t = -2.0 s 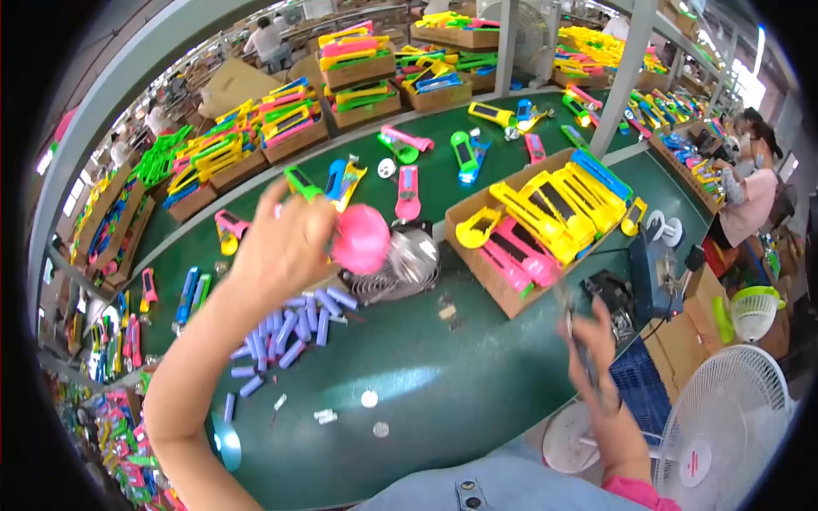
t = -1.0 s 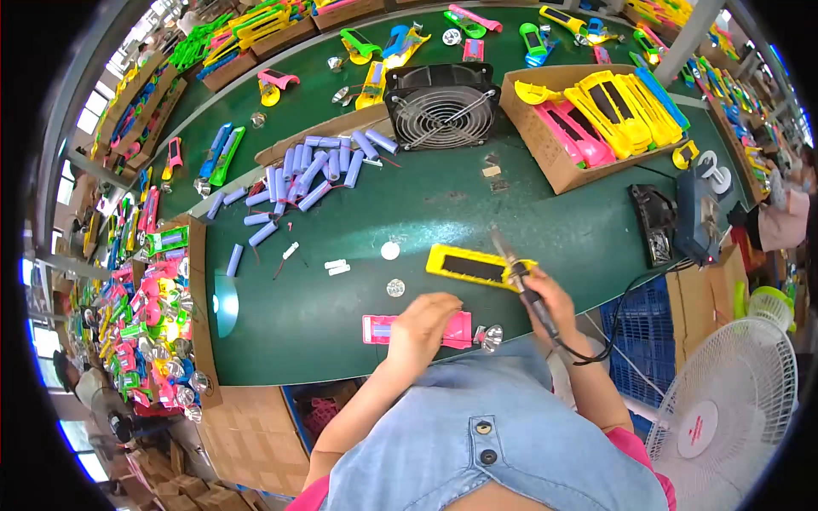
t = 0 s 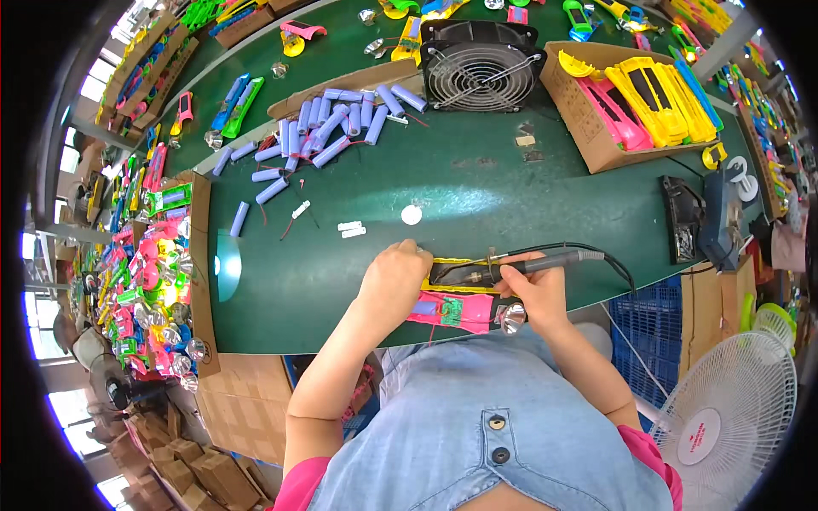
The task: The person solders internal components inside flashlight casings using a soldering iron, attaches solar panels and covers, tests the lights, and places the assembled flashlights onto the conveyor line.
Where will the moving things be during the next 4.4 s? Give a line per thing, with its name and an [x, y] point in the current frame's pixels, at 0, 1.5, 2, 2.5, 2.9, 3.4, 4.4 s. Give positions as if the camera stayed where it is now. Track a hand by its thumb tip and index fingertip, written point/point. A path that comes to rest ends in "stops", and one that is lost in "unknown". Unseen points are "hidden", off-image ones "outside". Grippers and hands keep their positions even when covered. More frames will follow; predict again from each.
soldering iron: [524, 266] [547, 282] [546, 271] [555, 284] [554, 269] [553, 270] [517, 274]
pink flashlight casing: [442, 309] [442, 309] [442, 309] [442, 309] [442, 309] [442, 309] [454, 286]
yellow solar panel cover: [463, 275] [472, 276] [475, 274] [441, 272] [441, 272] [441, 272] [452, 247]
left hand: [419, 271]/[421, 271] [420, 278]/[424, 276] [460, 299]/[459, 295] [455, 277]/[456, 276] [451, 276]/[451, 276] [448, 275]/[448, 278] [438, 328]/[455, 307]
right hand: [502, 267]/[503, 261] [521, 301]/[538, 261] [522, 296]/[535, 257] [527, 293]/[538, 266] [535, 274]/[537, 262] [529, 278]/[531, 265] [497, 305]/[506, 248]

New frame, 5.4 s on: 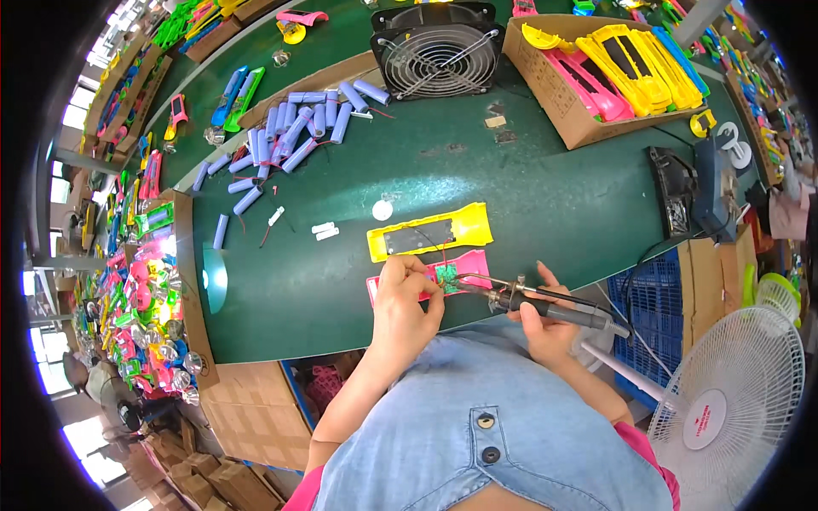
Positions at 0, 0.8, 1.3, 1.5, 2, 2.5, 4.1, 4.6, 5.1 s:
soldering iron: [537, 305] [549, 306] [549, 310] [550, 310] [555, 290] [543, 269] [545, 307] [561, 304] [519, 245]
left hand: [434, 293]/[431, 291] [435, 291]/[432, 291] [432, 302]/[426, 291] [376, 330]/[384, 319] [437, 301]/[442, 295] [434, 299]/[445, 293] [436, 300]/[443, 290] [436, 300]/[445, 292] [411, 239]/[398, 236]
right hand: [518, 307]/[529, 291] [529, 305]/[538, 287] [526, 310]/[534, 296] [526, 309]/[534, 299] [542, 293]/[547, 274] [528, 277]/[529, 264] [520, 313]/[523, 300] [533, 307]/[536, 294] [505, 246]/[500, 223]

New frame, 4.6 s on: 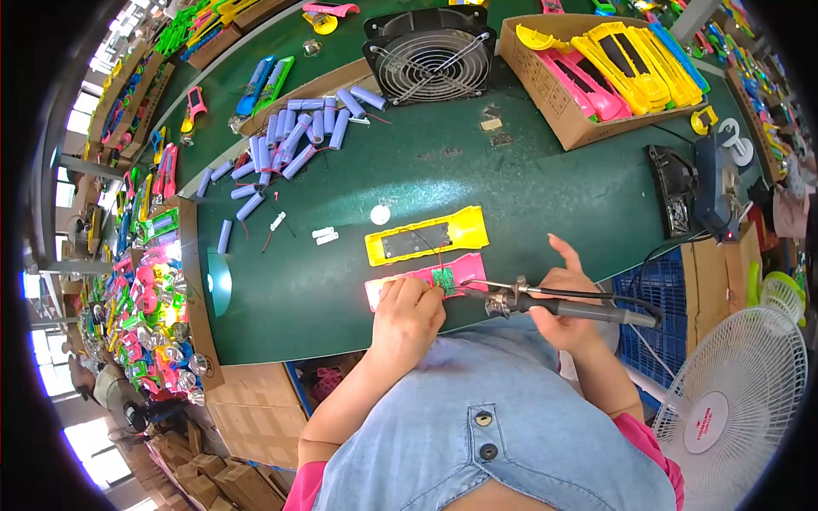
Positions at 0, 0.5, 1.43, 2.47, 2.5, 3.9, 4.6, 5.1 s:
soldering iron: [556, 307] [515, 248] [530, 283] [502, 253] [505, 254] [580, 266] [598, 257] [602, 256]
pink flashlight casing: [429, 278] [429, 278] [429, 278] [429, 278] [429, 278] [429, 278] [426, 293] [332, 75]
yellow solar panel cover: [426, 238] [434, 234] [451, 259] [447, 261] [446, 260] [456, 257] [449, 255] [336, 80]
left hand: [433, 303]/[442, 295] [408, 243]/[394, 240] [401, 256]/[401, 254] [403, 259]/[404, 261] [403, 259]/[404, 261] [403, 255]/[405, 256] [405, 302]/[398, 259] [324, 145]/[300, 108]
right hand: [528, 309]/[531, 297] [501, 248]/[495, 226] [510, 285]/[514, 267] [483, 256]/[485, 248] [486, 257]/[487, 249] [564, 262]/[574, 245] [582, 250]/[590, 236] [590, 251]/[593, 241]

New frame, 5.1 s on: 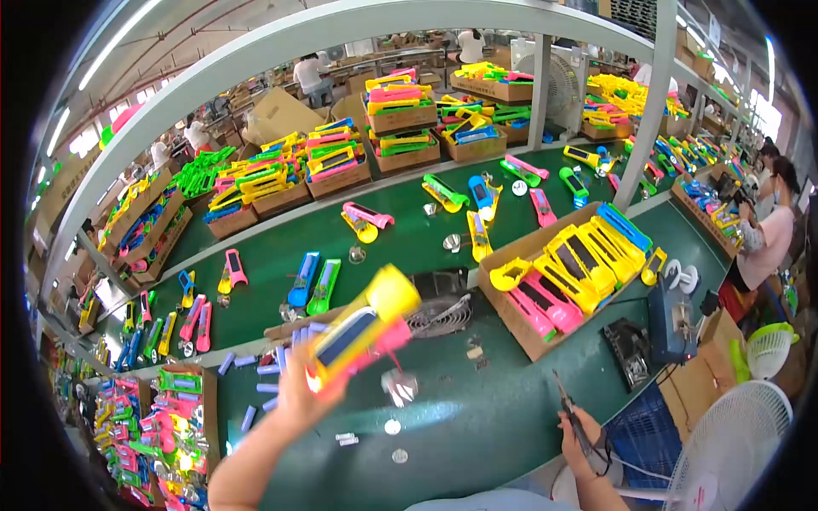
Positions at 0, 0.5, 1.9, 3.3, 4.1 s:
soldering iron: [575, 422] [579, 432] [587, 279] [495, 445] [501, 445]
pink flashlight casing: [371, 350] [397, 264] [458, 270] stops
yellow solar panel cover: [358, 326] [398, 245] [420, 284] stops
green flashlight casing: [323, 286] [323, 286] [418, 468] [434, 481] [434, 481]
yellow solar panel cover: hidden [599, 248] [591, 248] [444, 456] [446, 455]
left hand: [348, 373]/[330, 343] [389, 279]/[374, 263] [381, 459]/[376, 457] [412, 458]/[413, 459] [410, 458]/[412, 459]
right hand: [564, 421]/[566, 413] [566, 428]/[571, 419] [581, 283]/[582, 260] [488, 445]/[488, 438] [487, 451]/[486, 443]

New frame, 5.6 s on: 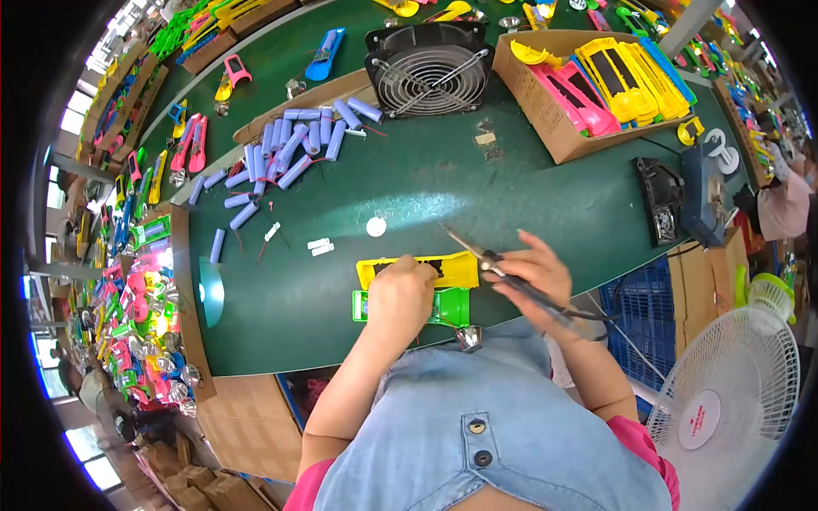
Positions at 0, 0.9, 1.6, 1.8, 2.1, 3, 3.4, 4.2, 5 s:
soldering iron: [518, 284] [527, 262] [464, 296] [464, 290] [488, 272] [526, 318] [525, 317] [537, 318] [543, 305]
green flashlight casing: [424, 307] [424, 307] [423, 307] [422, 304] [424, 287] stops
yellow solar panel cover: [422, 271] [420, 270] [419, 268] [420, 266] [421, 252] [423, 245] stops
left hand: [426, 280]/[429, 276] [426, 275]/[428, 272] [427, 276]/[426, 274] [420, 283]/[421, 273] [422, 318]/[431, 310] [426, 306]/[423, 305] unknown
right hand: [494, 289]/[501, 266] [507, 268]/[511, 253] [449, 329]/[456, 273] [451, 322]/[457, 267] [463, 299]/[470, 241] [508, 319]/[520, 302] [505, 319]/[514, 303] [521, 320]/[529, 304] [527, 308]/[532, 292]

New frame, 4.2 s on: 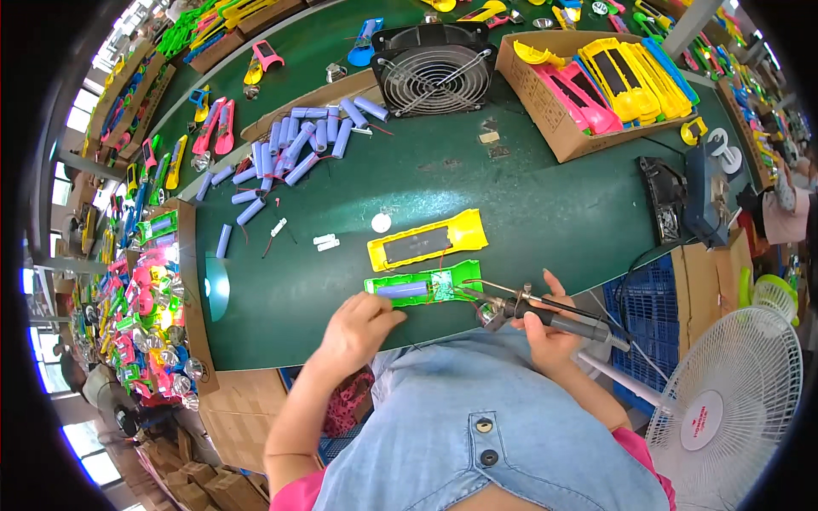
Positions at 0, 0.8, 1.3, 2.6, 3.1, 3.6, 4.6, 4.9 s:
soldering iron: [541, 314] [547, 301] [539, 295] [575, 304] [605, 277] [713, 201] [699, 130] [719, 178]
green flashlight casing: [426, 286] [426, 286] [426, 286] [426, 286] [443, 287] [357, 16] [335, 58] [335, 58]
yellow solar panel cover: [427, 240] [427, 240] [427, 240] [431, 241] [425, 266] [333, 4] [323, 51] [323, 51]
green flashlight casing: [160, 226] [160, 226] [160, 226] [160, 226] [160, 226] [160, 226] [153, 226] [124, 199]
yellow solar panel cover: hidden hidden hidden hidden hidden [663, 82] [663, 87] [665, 116]
left hand: [391, 325]/[397, 316] [431, 302]/[435, 294] [431, 301]/[436, 297] [388, 253]/[395, 238] [397, 306]/[383, 290] [353, 57]/[320, 42] [175, 222]/[179, 204] [144, 200]/[123, 171]
right hand: [524, 316]/[532, 300] [531, 304]/[536, 288] [520, 298]/[524, 283] [553, 299]/[564, 283] [590, 269]/[602, 257] [705, 173]/[706, 164] [687, 120]/[688, 100] [692, 167]/[698, 141]

